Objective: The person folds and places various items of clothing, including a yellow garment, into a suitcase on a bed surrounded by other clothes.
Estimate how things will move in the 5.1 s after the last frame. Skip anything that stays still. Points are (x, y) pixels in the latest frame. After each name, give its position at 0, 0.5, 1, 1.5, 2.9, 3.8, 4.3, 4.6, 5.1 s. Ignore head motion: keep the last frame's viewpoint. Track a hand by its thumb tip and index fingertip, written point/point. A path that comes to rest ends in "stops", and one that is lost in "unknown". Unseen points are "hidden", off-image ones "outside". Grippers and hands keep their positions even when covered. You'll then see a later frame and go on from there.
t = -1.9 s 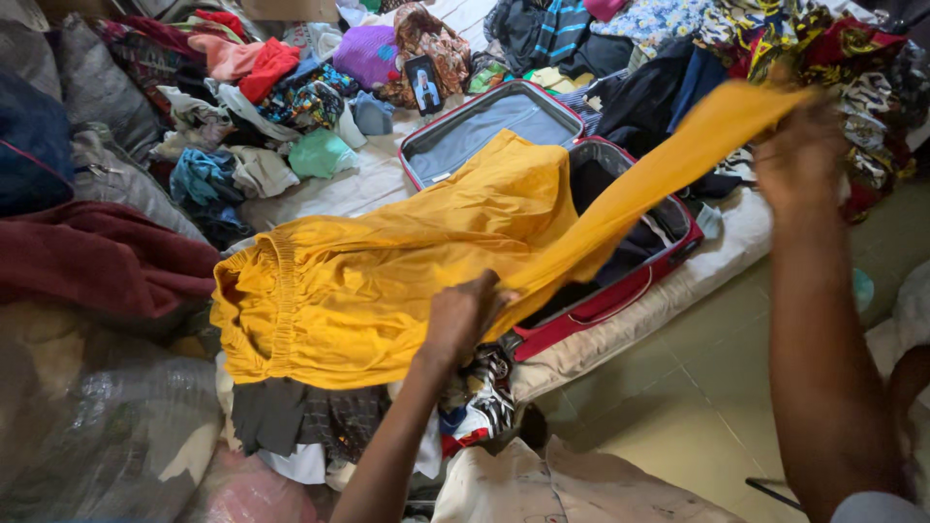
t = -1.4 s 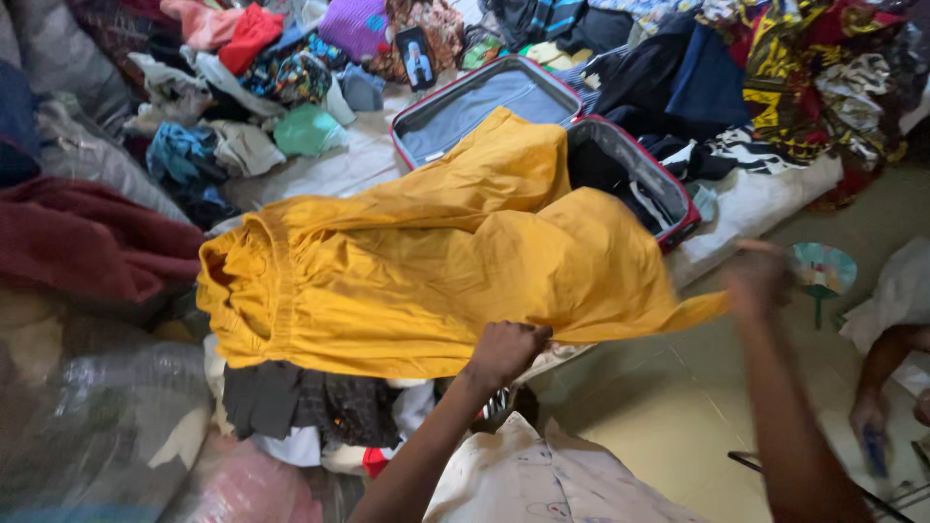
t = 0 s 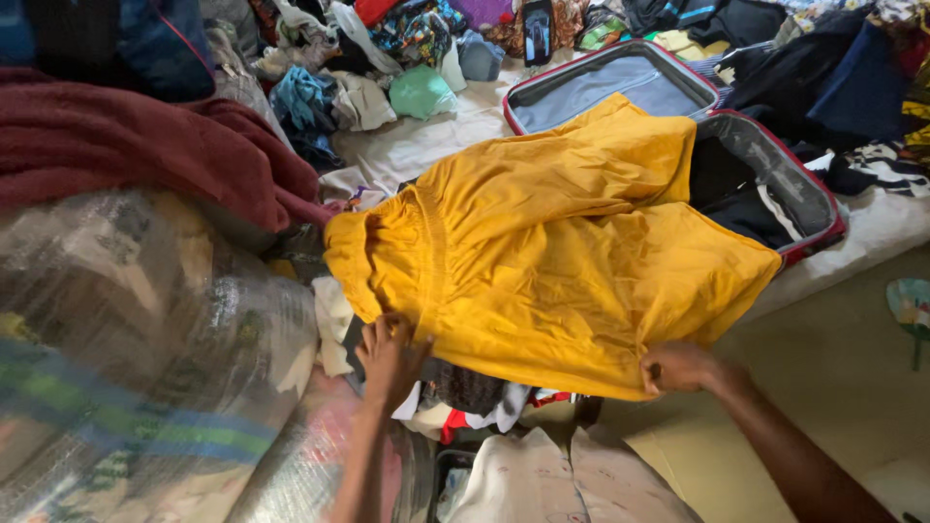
yellow jumpsuit: (545, 261) (542, 253) (543, 252) (543, 240) (575, 235) (580, 219) (581, 216) (585, 224) (592, 224)
left hand: (430, 341)/(412, 321) (342, 302)/(365, 307) (343, 270)/(354, 259) (360, 247)/(357, 241) (470, 345)/(469, 321) (509, 247)/(500, 226) (571, 207)/(555, 198) (577, 192)/(573, 194) (602, 172)/(566, 197)
right hand: (654, 384)/(652, 386) (452, 296)/(449, 255) (449, 302)/(450, 254) (467, 293)/(465, 251) (473, 199)/(483, 181) (581, 229)/(586, 226) (586, 249)/(587, 240) (608, 268)/(607, 258) (681, 265)/(666, 262)

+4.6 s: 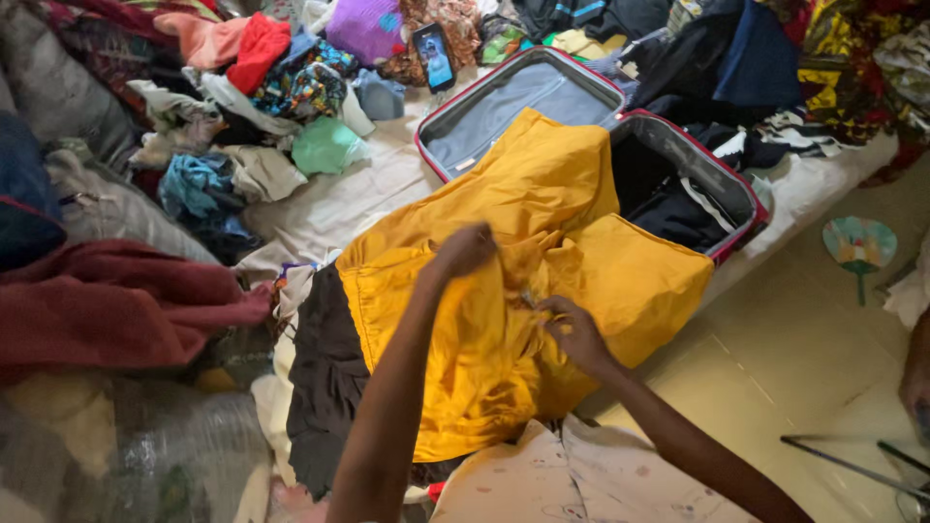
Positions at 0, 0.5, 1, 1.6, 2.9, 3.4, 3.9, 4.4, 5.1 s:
yellow jumpsuit: (509, 276) (514, 281) (513, 285) (523, 274) (523, 257) (517, 254) (517, 253) stops
left hand: (494, 242)/(491, 242) (510, 225)/(481, 254) (492, 205)/(487, 215) (524, 232)/(524, 207) (561, 200)/(550, 203) (551, 199)/(538, 201) (552, 202)/(536, 196) (541, 188)/(537, 183) (534, 176)/(530, 173)
right hand: (542, 323)/(539, 311) (614, 306)/(599, 306) (578, 336)/(582, 339) (554, 212)/(537, 229) (587, 221)/(577, 225) (581, 222)/(566, 231) (562, 220)/(556, 225) (588, 217)/(585, 225) (571, 205)/(577, 206)

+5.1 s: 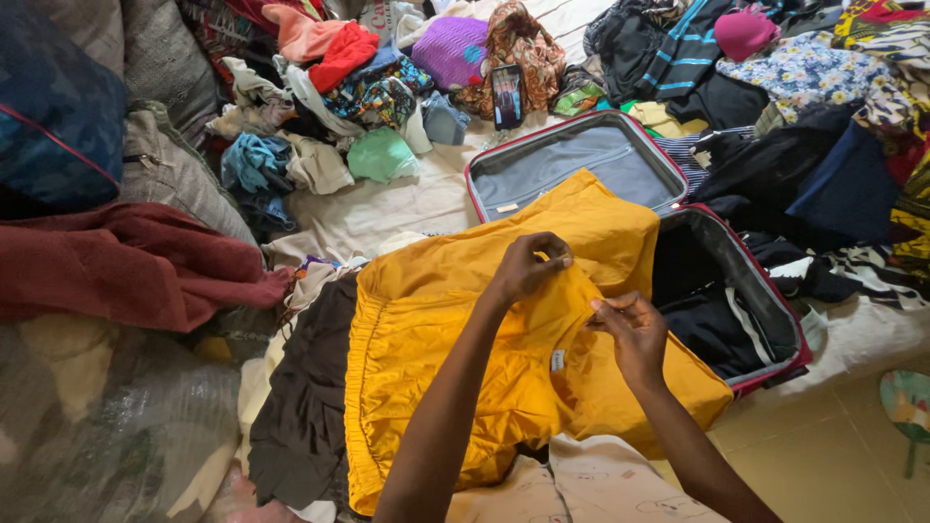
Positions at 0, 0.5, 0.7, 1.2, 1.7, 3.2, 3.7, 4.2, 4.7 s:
yellow jumpsuit: (526, 328) (528, 333) (519, 331) (523, 331) (505, 343) (506, 358) (531, 350) (522, 343) (521, 356)
left hand: (569, 262)/(565, 256) (579, 272)/(574, 256) (511, 266)/(492, 253) (425, 298)/(401, 282) (497, 428)/(493, 391) (476, 437)/(483, 435) (417, 435)/(366, 434) (551, 434)/(557, 412) (520, 395)/(515, 384)
right hand: (598, 304)/(604, 307) (576, 299)/(576, 285) (567, 281)/(566, 282) (559, 321)/(567, 323) (555, 383)/(558, 384) (558, 388)/(563, 378) (565, 357)/(568, 351) (586, 391)/(579, 387) (571, 392)/(570, 374)

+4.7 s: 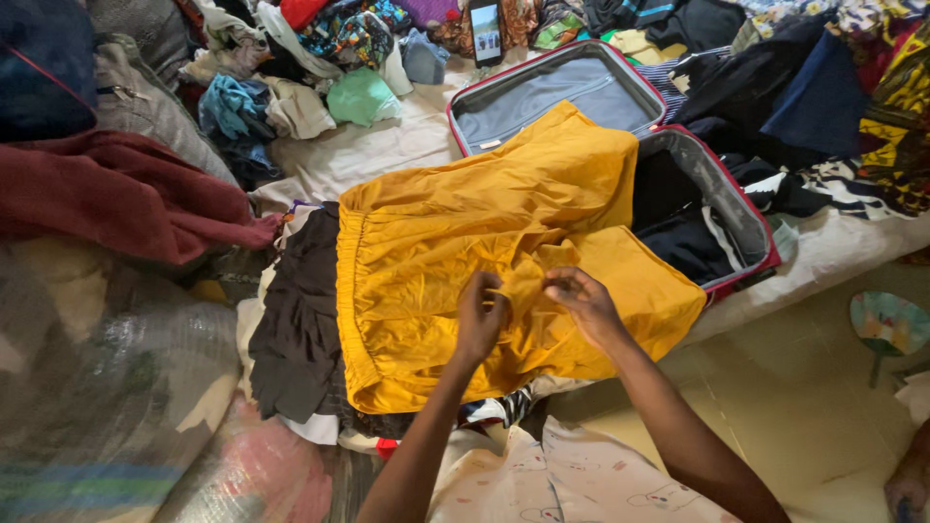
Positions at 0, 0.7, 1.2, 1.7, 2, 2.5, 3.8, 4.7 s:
yellow jumpsuit: (506, 261) (506, 265) (499, 263) (488, 260) (472, 259) (497, 251) (503, 289) (507, 302)
left hand: (505, 296)/(500, 286) (501, 309)/(500, 289) (522, 350)/(527, 322) (402, 337)/(355, 303) (332, 246)/(319, 246) (384, 199)/(358, 209) (382, 291)/(395, 272) (394, 270)/(366, 269)
right hand: (554, 293)/(553, 278) (552, 274)/(538, 271) (538, 296)/(552, 274) (423, 285)/(436, 241) (379, 296)/(390, 249) (438, 224)/(438, 204) (602, 275)/(598, 242) (533, 241)/(518, 205)

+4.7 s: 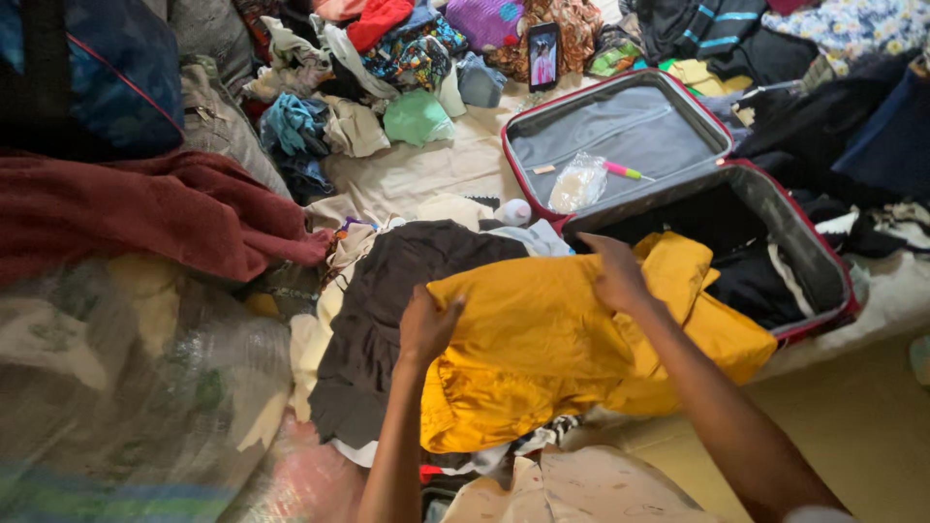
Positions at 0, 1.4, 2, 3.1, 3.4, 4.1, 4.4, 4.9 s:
yellow jumpsuit: (574, 337) (516, 317) (507, 293) (501, 304) (501, 299) (490, 311) (489, 331) (487, 342)
left hand: (463, 299)/(432, 296) (547, 289)/(538, 238) (535, 330)/(542, 271) (520, 280)/(512, 274) (495, 324)/(490, 296) (406, 355)/(412, 340) (401, 345)/(391, 342) (389, 356)/(353, 322)
right hand: (598, 273)/(585, 237) (605, 266)/(594, 271) (658, 281)/(645, 278) (633, 240)/(644, 234) (571, 273)/(585, 254) (469, 286)/(493, 300) (476, 274)/(489, 271) (405, 350)/(411, 300)

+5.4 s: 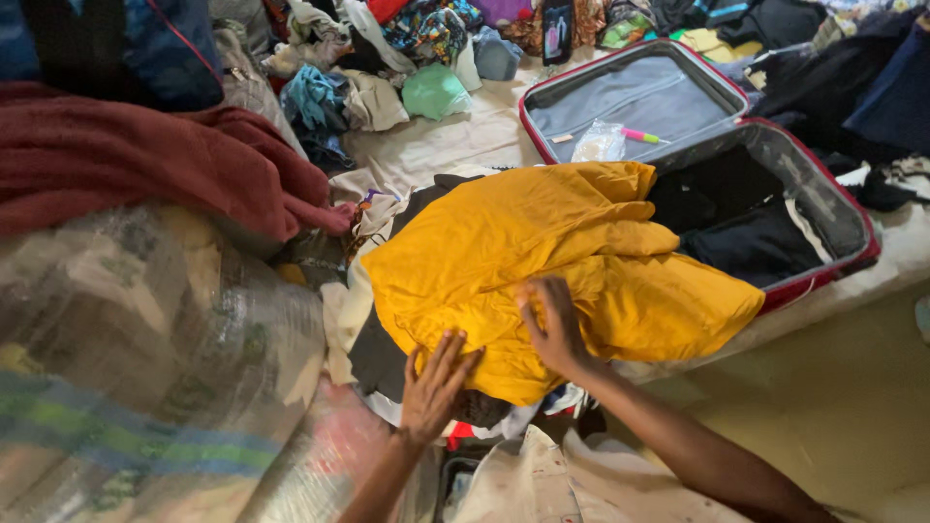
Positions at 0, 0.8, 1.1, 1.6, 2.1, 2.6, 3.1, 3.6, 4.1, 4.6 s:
yellow jumpsuit: (545, 276) (551, 291) (550, 271) (553, 240) (524, 219) (532, 207) (529, 212) (528, 249) (523, 248) (530, 243)
left hand: (459, 383)/(480, 345) (459, 392)/(465, 362) (442, 344)/(443, 333) (414, 262)/(413, 250) (404, 225)/(401, 242) (417, 257)/(384, 265) (411, 248)/(391, 253) (391, 322)/(373, 330) (384, 303)/(379, 308) (472, 278)/(443, 247)
right hand: (523, 302)/(524, 293) (510, 397)/(518, 353) (596, 339)/(599, 312) (689, 185)/(691, 183) (598, 126)/(594, 114) (490, 181)/(484, 154) (475, 297)/(433, 254) (465, 354)/(427, 333) (455, 279)/(445, 243) (464, 278)/(451, 243)

